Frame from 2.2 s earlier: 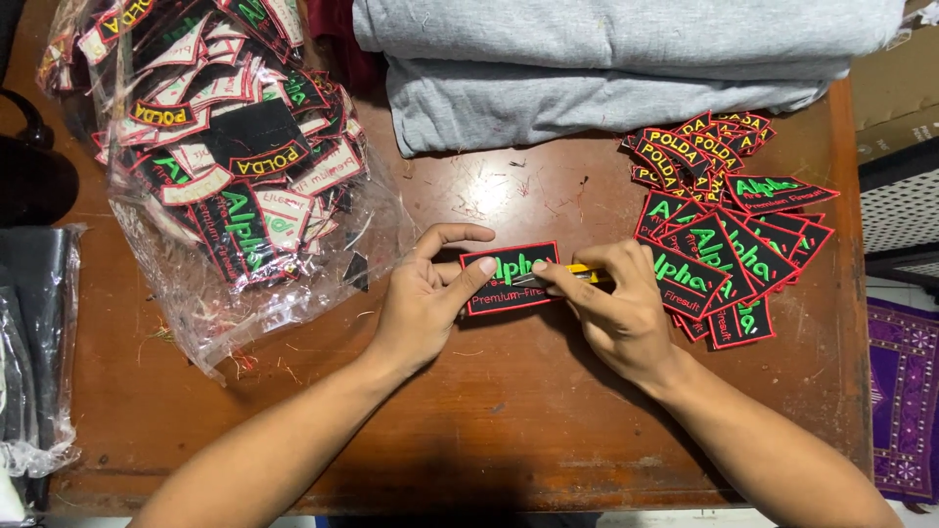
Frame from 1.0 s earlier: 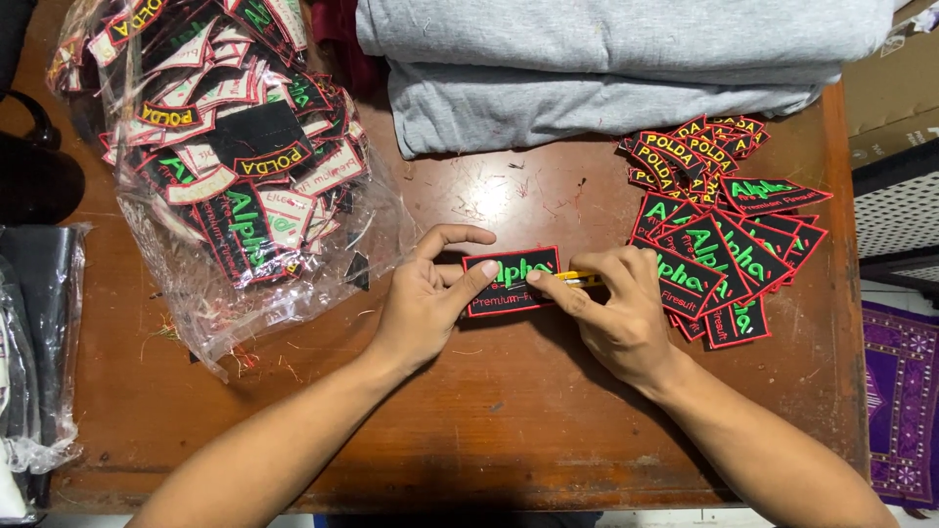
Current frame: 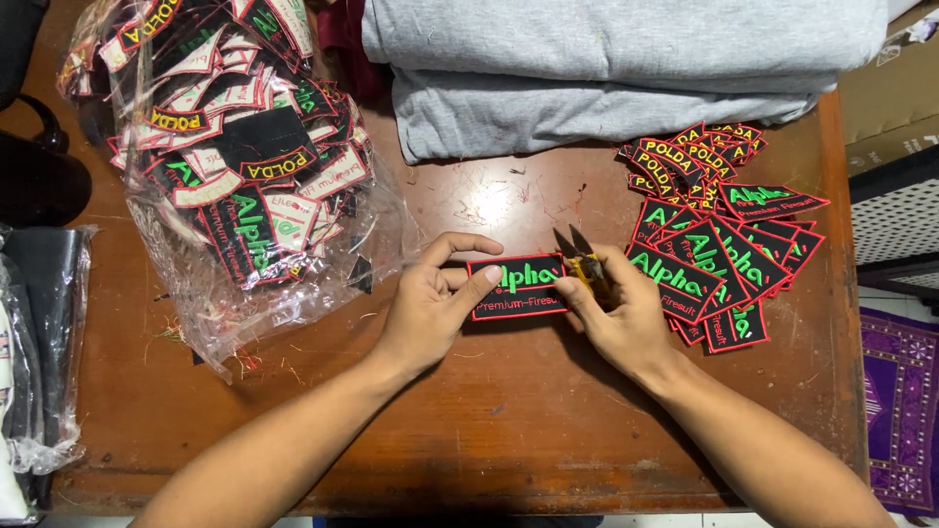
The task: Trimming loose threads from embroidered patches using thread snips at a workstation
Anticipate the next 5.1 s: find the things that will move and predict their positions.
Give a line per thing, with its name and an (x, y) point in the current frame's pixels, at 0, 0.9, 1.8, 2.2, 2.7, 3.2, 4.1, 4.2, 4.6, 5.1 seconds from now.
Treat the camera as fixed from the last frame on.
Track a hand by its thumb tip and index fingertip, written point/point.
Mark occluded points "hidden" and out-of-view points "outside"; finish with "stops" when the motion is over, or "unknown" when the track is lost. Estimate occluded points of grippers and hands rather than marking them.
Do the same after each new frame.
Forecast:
black Alpha embroidered patch with red border: (518, 287) (545, 283) (522, 245) stops
yellow-handled thread snips: (585, 265) (621, 250) (556, 280) (558, 284) (556, 283) (562, 282) (562, 287) stops
left hand: (499, 274)/(503, 247) (502, 279)/(514, 277) (493, 274)/(488, 262) (497, 282)/(503, 245) (499, 272)/(509, 260) (506, 281)/(514, 261) (509, 283)/(522, 263) (509, 283)/(522, 263) (507, 281)/(515, 267) (508, 278)/(512, 269)
right hand: (559, 285)/(562, 263) (597, 251)/(600, 244) (546, 288)/(543, 257) (546, 287)/(543, 258) (549, 293)/(541, 266) (552, 288)/(537, 263) (554, 298)/(536, 273) stops

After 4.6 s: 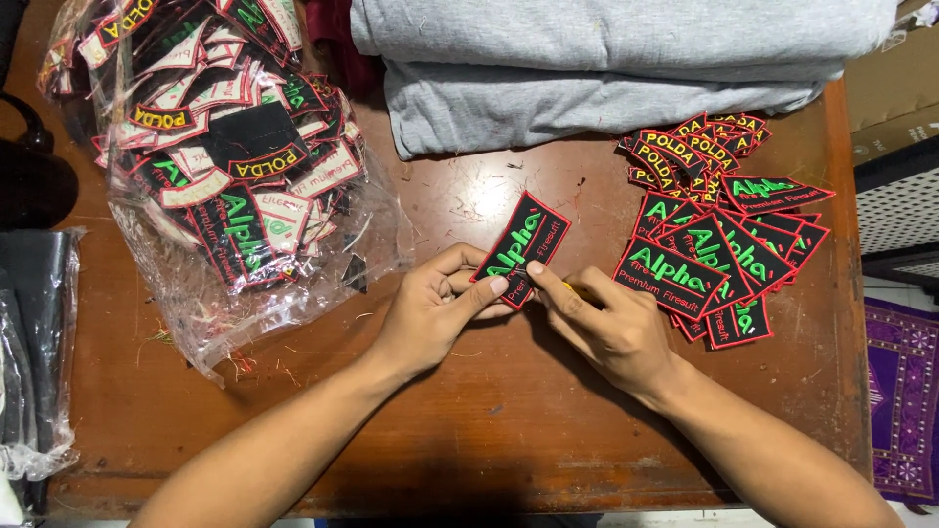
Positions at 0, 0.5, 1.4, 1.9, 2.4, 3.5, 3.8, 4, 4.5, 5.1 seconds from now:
yellow-handled thread snips: (562, 287) (557, 290) (557, 291) (558, 286) (558, 293) (556, 290) (556, 291) (555, 291) (556, 293) (538, 315)
left hand: (505, 280)/(513, 266) (506, 278)/(511, 268) (504, 282)/(511, 273) (484, 267)/(508, 257) (497, 274)/(502, 267) (495, 275)/(502, 267) (495, 277)/(504, 270) (497, 278)/(507, 271) (497, 280)/(506, 275) (485, 262)/(491, 257)
right hand: (552, 300)/(532, 274) (549, 296)/(530, 271) (551, 301)/(531, 275) (553, 288)/(543, 257) (543, 297)/(526, 271) (543, 300)/(526, 274) (543, 299)/(526, 273) (542, 299)/(525, 273) (546, 305)/(526, 282) (533, 328)/(512, 311)

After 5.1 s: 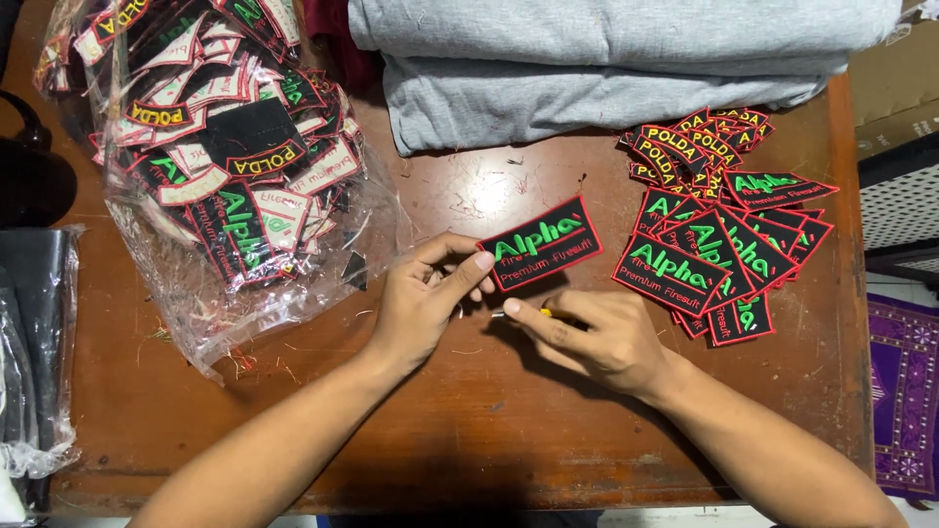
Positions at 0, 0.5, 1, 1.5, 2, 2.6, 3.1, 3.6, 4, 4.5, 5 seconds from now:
black Alpha embroidered patch with red border: (538, 245) (455, 285) (473, 240) (468, 249) (477, 271) stops
yellow-handled thread snips: (538, 312) (557, 295) (566, 286) stops
left hand: (486, 259)/(491, 255) (506, 297)/(493, 273) (493, 264)/(497, 259) (487, 270)/(485, 258) (491, 265)/(486, 235) (493, 261)/(494, 252) (494, 262)/(493, 250) (491, 265)/(490, 255) (493, 268)/(494, 256) (495, 265)/(496, 254) (488, 269)/(502, 257)
right hand: (534, 326)/(512, 309) (545, 300)/(530, 280) (561, 285)/(550, 260) (559, 293)/(547, 270) (557, 287)/(546, 265) (556, 286)/(542, 263) (556, 286)/(542, 263) (555, 288)/(541, 262) (557, 287)/(545, 264) stops

